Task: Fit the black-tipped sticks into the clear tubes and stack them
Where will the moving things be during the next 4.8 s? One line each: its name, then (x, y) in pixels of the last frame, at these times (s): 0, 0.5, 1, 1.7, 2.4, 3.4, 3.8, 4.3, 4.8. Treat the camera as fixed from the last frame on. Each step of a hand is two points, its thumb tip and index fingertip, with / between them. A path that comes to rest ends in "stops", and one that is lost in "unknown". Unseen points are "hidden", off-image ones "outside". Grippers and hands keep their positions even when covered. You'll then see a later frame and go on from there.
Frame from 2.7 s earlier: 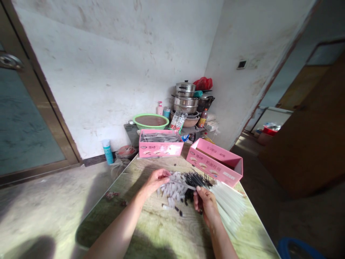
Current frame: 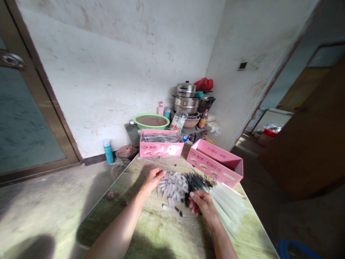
clear plastic tube: (177, 183) hidden hidden (178, 187) (156, 167) hidden hidden hidden hidden
clear plastic tube: hidden hidden hidden hidden (211, 191) (182, 193) (181, 191) (181, 193) (169, 176)
right hand: (191, 191)/(191, 201) (198, 193)/(200, 197) (200, 201)/(198, 199) (188, 194)/(190, 204) (207, 190)/(207, 198) (185, 194)/(182, 208) (184, 196)/(184, 203) (184, 194)/(181, 207) (189, 195)/(188, 201)

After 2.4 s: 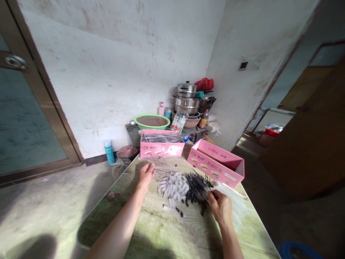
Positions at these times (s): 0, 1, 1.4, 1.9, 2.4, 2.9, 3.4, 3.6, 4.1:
clear plastic tube: (211, 191) (182, 193) (182, 191) (182, 193) (169, 176) (176, 181) (175, 182) (172, 180) (152, 163)
left hand: (156, 163)/(154, 169) (181, 186)/(179, 191) (178, 181)/(170, 189) (180, 185)/(178, 190) (164, 166)/(162, 174) (173, 184)/(176, 185) (172, 185)/(176, 184) (170, 184)/(174, 182) (149, 165)/(147, 158)
right hand: (208, 190)/(208, 198) (185, 194)/(182, 208) (185, 196)/(184, 204) (184, 194)/(182, 207) (189, 195)/(188, 201) (208, 188)/(207, 187) (209, 195)/(208, 197) (209, 198)/(209, 197) (204, 193)/(206, 195)

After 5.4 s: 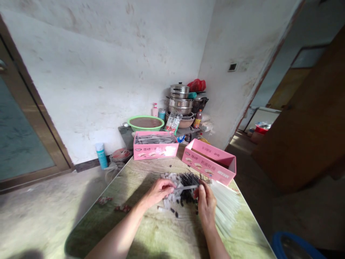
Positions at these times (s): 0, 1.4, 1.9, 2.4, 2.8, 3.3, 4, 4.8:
clear plastic tube: (185, 188) (172, 185) (172, 185) (172, 185) (171, 184) (172, 185) (173, 184) (174, 187)
left hand: (175, 189)/(175, 190) (167, 175)/(164, 178) (167, 175)/(164, 178) (167, 175)/(164, 178) (167, 175)/(164, 177) (167, 174)/(163, 178) (165, 174)/(163, 177) (169, 177)/(170, 178)
right hand: (201, 186)/(198, 183) (184, 192)/(184, 199) (185, 190)/(182, 200) (183, 193)/(183, 199) (183, 192)/(183, 200) (182, 193)/(182, 200) (189, 194)/(189, 197) (181, 195)/(183, 207)

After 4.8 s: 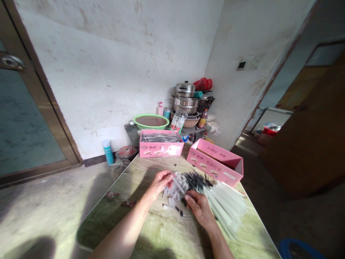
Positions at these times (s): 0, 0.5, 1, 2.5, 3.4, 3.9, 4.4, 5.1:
clear plastic tube: (180, 186) (178, 185) (175, 180) hidden hidden hidden hidden hidden
clear plastic tube: hidden hidden hidden (181, 191) (180, 191) (180, 193) (177, 181) (181, 188)
left hand: (174, 175)/(175, 177) (171, 173)/(170, 175) (172, 173)/(170, 175) (181, 186)/(174, 195) (180, 183)/(173, 191) (181, 187)/(177, 194) (168, 172)/(163, 180) (181, 185)/(179, 187)
right hand: (186, 195)/(188, 206) (189, 194)/(192, 207) (201, 187)/(199, 186) (183, 198)/(181, 198) (183, 195)/(182, 199) (184, 195)/(180, 206) (189, 193)/(186, 191) (188, 192)/(186, 190)

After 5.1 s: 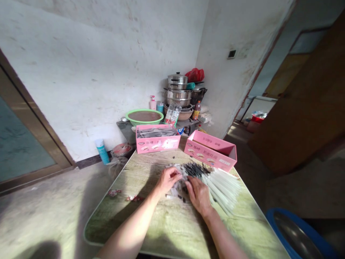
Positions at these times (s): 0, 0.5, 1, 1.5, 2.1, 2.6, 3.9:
clear plastic tube: (182, 178) (172, 173) (172, 174) (172, 174) (182, 179) (184, 190) (202, 177)
left hand: (181, 175)/(180, 177) (170, 167)/(169, 168) (170, 168)/(169, 169) (172, 169)/(170, 170) (176, 173)/(174, 173) (183, 179)/(181, 180) (190, 191)/(190, 194)
right hand: (189, 181)/(187, 179) (219, 193)/(216, 196) (208, 195)/(208, 196) (210, 192)/(208, 194) (203, 186)/(202, 190) (182, 183)/(185, 189) (207, 172)/(205, 175)

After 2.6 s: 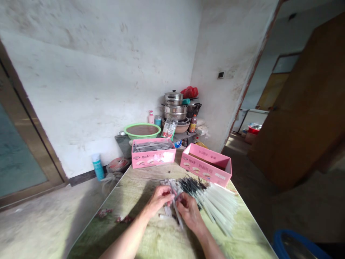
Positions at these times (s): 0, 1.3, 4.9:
clear plastic tube: (177, 209) (195, 193) (173, 196)
left hand: (176, 196)/(175, 196) (183, 209)/(184, 213) (177, 185)/(177, 181)
right hand: (175, 201)/(179, 207) (200, 187)/(199, 191) (185, 184)/(186, 194)

